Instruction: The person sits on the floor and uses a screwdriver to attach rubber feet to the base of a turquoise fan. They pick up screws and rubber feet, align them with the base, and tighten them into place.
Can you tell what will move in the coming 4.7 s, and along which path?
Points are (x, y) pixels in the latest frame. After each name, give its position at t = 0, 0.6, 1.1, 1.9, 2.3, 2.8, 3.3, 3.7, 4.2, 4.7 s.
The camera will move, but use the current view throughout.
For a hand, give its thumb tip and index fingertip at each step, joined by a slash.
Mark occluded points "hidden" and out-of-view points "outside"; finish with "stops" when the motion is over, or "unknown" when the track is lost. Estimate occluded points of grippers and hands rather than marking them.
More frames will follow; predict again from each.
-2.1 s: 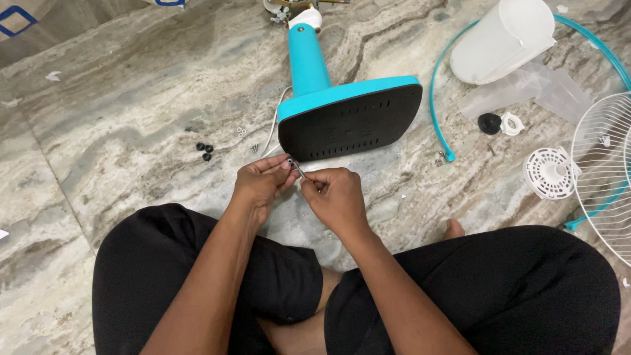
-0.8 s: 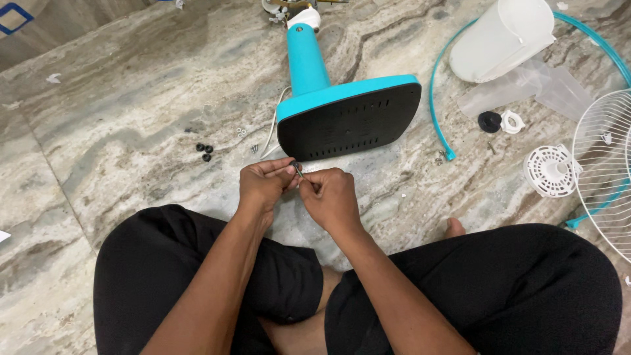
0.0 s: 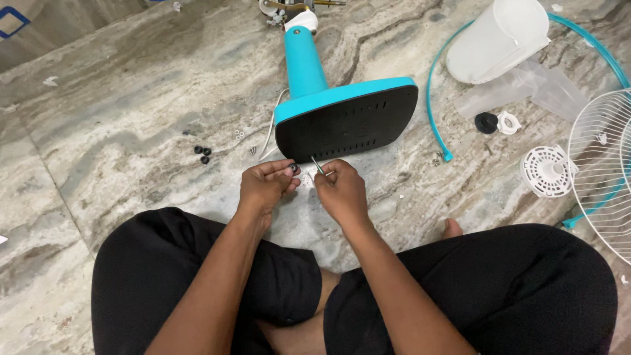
green-handled screwdriver: (322, 174) (321, 189) (336, 164) (328, 166) (326, 166) (327, 165) (327, 142) stops
black rubber foot with screw: (295, 169) (296, 172) (298, 164) (303, 167) (304, 167) (303, 162) (296, 139) stops
left hand: (292, 170)/(294, 164) (294, 173)/(298, 167) (292, 156)/(300, 172) (302, 162)/(307, 175) (305, 167)/(309, 172) (282, 149)/(261, 112) (288, 132)/(283, 107) (294, 139)/(291, 115) stops
right hand: (319, 176)/(321, 175) (321, 206)/(321, 202) (313, 167)/(314, 171) (307, 167)/(308, 168) (308, 169)/(309, 163) (305, 164)/(310, 160) (301, 143)/(304, 137) (309, 140)/(308, 135) (308, 140)/(306, 134) (302, 138)/(308, 135)

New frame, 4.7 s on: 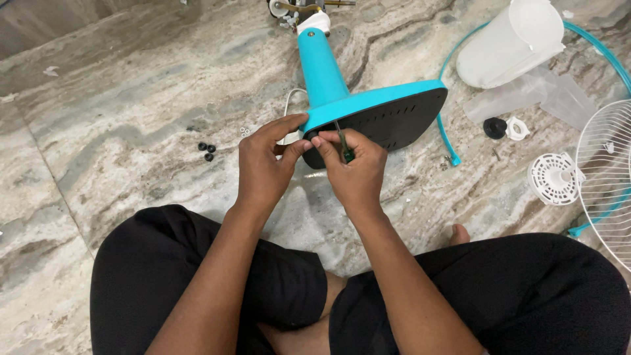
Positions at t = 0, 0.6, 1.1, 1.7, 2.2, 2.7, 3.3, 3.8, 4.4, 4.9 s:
green-handled screwdriver: (344, 146) (354, 141) (350, 148) (339, 176) (333, 174) (333, 174) (330, 173) (340, 174) (331, 174) (339, 176)
left hand: (311, 143)/(307, 114) (313, 140)/(307, 115) (312, 142)/(309, 108) (316, 139)/(322, 103) (315, 140)/(322, 107) stops
right hand: (316, 139)/(322, 136) (317, 138)/(327, 145) (336, 155)/(337, 134) (333, 190)/(341, 173) (326, 182)/(332, 169) (327, 182)/(333, 169) (328, 178)/(328, 167) (336, 183)/(339, 164) (325, 175)/(324, 172) (328, 176)/(333, 168)

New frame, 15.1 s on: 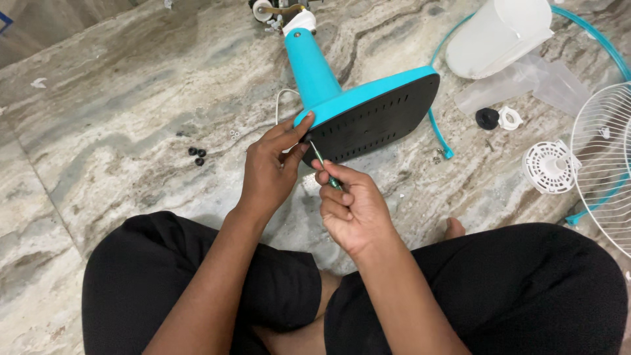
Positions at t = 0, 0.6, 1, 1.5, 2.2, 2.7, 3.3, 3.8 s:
right hand: (327, 161)/(318, 162) (315, 164)/(315, 160) (317, 166)/(317, 165) (319, 165)/(317, 166) (314, 164)/(315, 165) (321, 156)/(316, 162) (318, 162)/(322, 167) (313, 165)/(316, 168)

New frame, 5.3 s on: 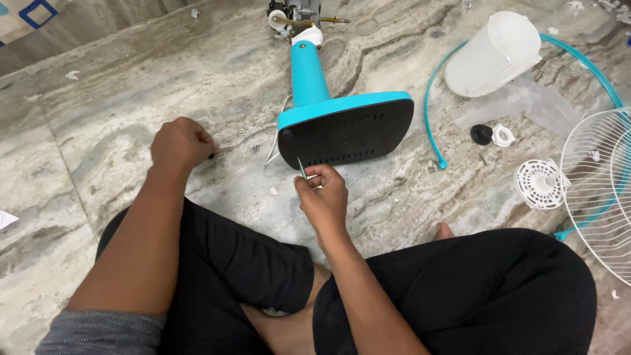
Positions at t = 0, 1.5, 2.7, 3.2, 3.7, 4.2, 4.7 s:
small metal screw: hidden (266, 158) (290, 176) (289, 177) (290, 178) (287, 176) (285, 176)
left hand: (210, 151)/(210, 148) (259, 164)/(262, 157) (209, 155)/(201, 150) (212, 158)/(201, 157) (233, 165)/(229, 156) (235, 143)/(231, 140) (240, 139)/(235, 136)
right hand: (297, 178)/(302, 175) (286, 178)/(286, 178) (295, 172)/(294, 170) (295, 174)/(294, 171) (292, 175)/(294, 172) (289, 174)/(289, 174) (287, 174)/(288, 174)

